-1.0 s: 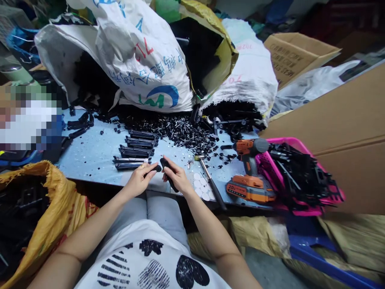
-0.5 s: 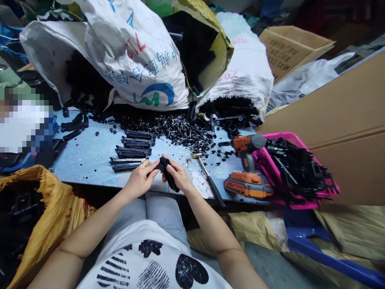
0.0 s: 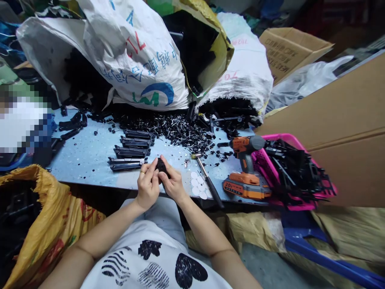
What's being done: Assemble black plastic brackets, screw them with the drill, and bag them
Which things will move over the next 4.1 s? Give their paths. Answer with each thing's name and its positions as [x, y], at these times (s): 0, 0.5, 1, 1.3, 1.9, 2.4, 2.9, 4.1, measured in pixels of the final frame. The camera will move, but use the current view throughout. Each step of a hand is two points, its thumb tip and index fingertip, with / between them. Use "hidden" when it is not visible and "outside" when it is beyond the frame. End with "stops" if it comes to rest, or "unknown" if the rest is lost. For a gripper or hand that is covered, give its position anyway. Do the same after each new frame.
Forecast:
long black plastic bracket body: [163, 169] [163, 172] [166, 180] [149, 174] [147, 177] [143, 179] [144, 179] [154, 179]
short black plastic bracket arm: [155, 170] [153, 174] [148, 182] [145, 186] hidden hidden hidden [145, 187]
black plastic bracket clamp piece: hidden hidden hidden hidden [188, 139] [159, 188] [161, 182] [175, 189]
left hand: [155, 172]/[157, 158] [152, 172]/[150, 161] [158, 178]/[167, 175] [145, 174]/[151, 171] [150, 180]/[153, 172] [159, 191]/[159, 175] [157, 185]/[158, 176] [138, 174]/[138, 170]
right hand: [161, 172]/[161, 155] [163, 157]/[161, 147] [213, 129]/[212, 130] unknown

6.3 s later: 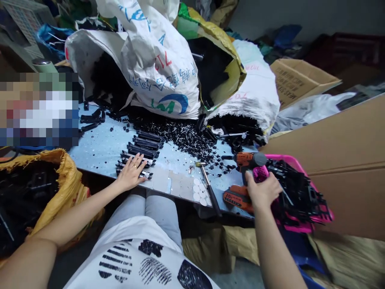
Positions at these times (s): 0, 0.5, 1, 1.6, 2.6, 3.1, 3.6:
orange cordless drill: [244, 180] hidden hidden [162, 122] [139, 138] [128, 147] hidden
left hand: [148, 176]/[147, 159] [161, 148]/[156, 138] [167, 155]/[162, 142] [167, 155]/[162, 142] [157, 174]/[155, 158] [156, 172]/[155, 158] [150, 179]/[150, 162]

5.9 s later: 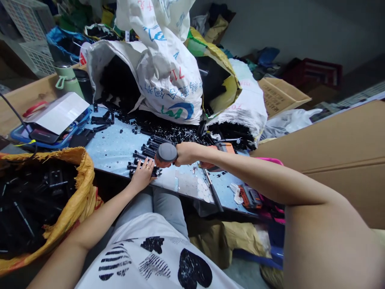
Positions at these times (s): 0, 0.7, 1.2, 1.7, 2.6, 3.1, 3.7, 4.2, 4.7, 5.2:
orange cordless drill: [188, 155] [249, 175] [206, 176] [206, 176] [206, 176] [206, 176] [206, 176] [222, 167] [252, 179] [252, 177]
bunch of assembled black brackets: [147, 157] [147, 157] [147, 157] [151, 159] [127, 185] [33, 199] [18, 223] stops
left hand: [155, 177]/[154, 164] [156, 175]/[156, 161] [138, 172]/[134, 165] [136, 176]/[133, 179] [115, 184]/[111, 177] [7, 181]/outside [43, 153]/[30, 160] [159, 173]/[152, 168] [160, 176]/[155, 172] [157, 172]/[152, 168]
right hand: [177, 164]/[179, 163] [222, 163]/[224, 163] [228, 150]/[232, 152] [165, 146]/[163, 138] [125, 183]/[121, 167] [30, 177]/[49, 169] [149, 160]/[151, 150] [211, 163]/[215, 155] [243, 168]/[245, 166] [249, 167]/[264, 165]

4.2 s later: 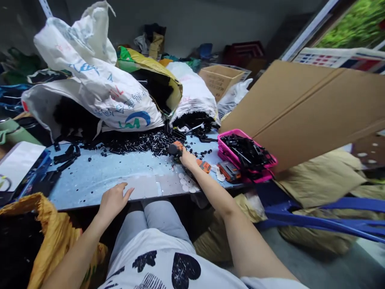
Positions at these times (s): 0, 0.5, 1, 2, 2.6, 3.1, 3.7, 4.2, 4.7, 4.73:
orange cordless drill: [188, 158] [219, 158] [216, 157] hidden hidden hidden [221, 158] stops
short black plastic bracket arm: hidden hidden hidden hidden hidden hidden [64, 160] [117, 163] [139, 178] [139, 179]
left hand: [130, 188]/[125, 185] [136, 190]/[132, 187] [132, 187]/[129, 184] [86, 147]/[78, 143] [84, 147]/[78, 144] [84, 147]/[78, 144] [77, 149]/[74, 149] [112, 168]/[117, 167] [136, 180]/[139, 178] [136, 181]/[139, 177]
right hand: [183, 157]/[184, 148] [210, 151]/[212, 148] [211, 148]/[222, 142] [139, 142]/[140, 138] [139, 141]/[140, 138] [139, 142]/[140, 138] [139, 142]/[140, 139] [153, 137]/[152, 134] [178, 131]/[180, 127] [177, 130]/[179, 127]

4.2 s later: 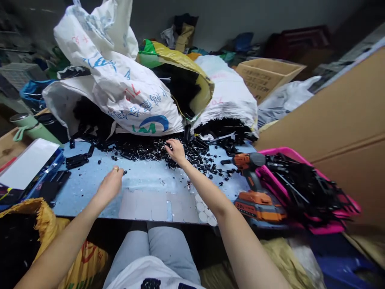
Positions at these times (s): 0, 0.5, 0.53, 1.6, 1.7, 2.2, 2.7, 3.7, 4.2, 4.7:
long black plastic bracket body: hidden [200, 135] [200, 135] [152, 202] [151, 197] [147, 197] [146, 198] [149, 199] [143, 204] [141, 204]
short black plastic bracket arm: [123, 173] [146, 193] [145, 193] [137, 201] [136, 202] [136, 198] [136, 210] hidden hidden hidden
black plastic bracket clamp piece: hidden hidden hidden hidden hidden hidden hidden [179, 167] [161, 210] [158, 208]
left hand: [117, 178]/[123, 177] [142, 196]/[146, 192] [142, 196]/[146, 192] [140, 201]/[141, 189] [140, 201]/[142, 189] [139, 197]/[143, 187] [133, 198]/[128, 191] [147, 203]/[152, 196] [162, 216]/[159, 197] [159, 217]/[156, 197]
right hand: [167, 145]/[167, 141] [199, 140]/[202, 136] [198, 140]/[201, 135] [147, 198]/[144, 186] [148, 201]/[144, 186] [143, 204]/[144, 186] [176, 162]/[175, 159] [183, 172]/[183, 168] [165, 213]/[169, 208] [164, 213]/[167, 209]

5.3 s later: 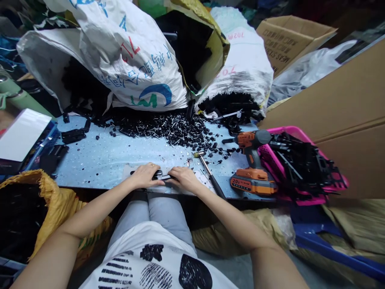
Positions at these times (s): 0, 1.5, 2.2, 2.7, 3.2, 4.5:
long black plastic bracket body: [147, 173] [149, 173] [151, 172] [150, 174] [160, 173] [143, 144]
left hand: [161, 174]/[158, 165] [130, 171]/[134, 169] [135, 174]/[141, 169] [135, 176]/[139, 170] [157, 170]/[152, 171] [148, 143]/[146, 135]
right hand: [167, 181]/[170, 176] [168, 170]/[167, 171] [165, 173]/[163, 173] [168, 180]/[163, 171] [169, 179]/[178, 174] [184, 110]/[188, 110]

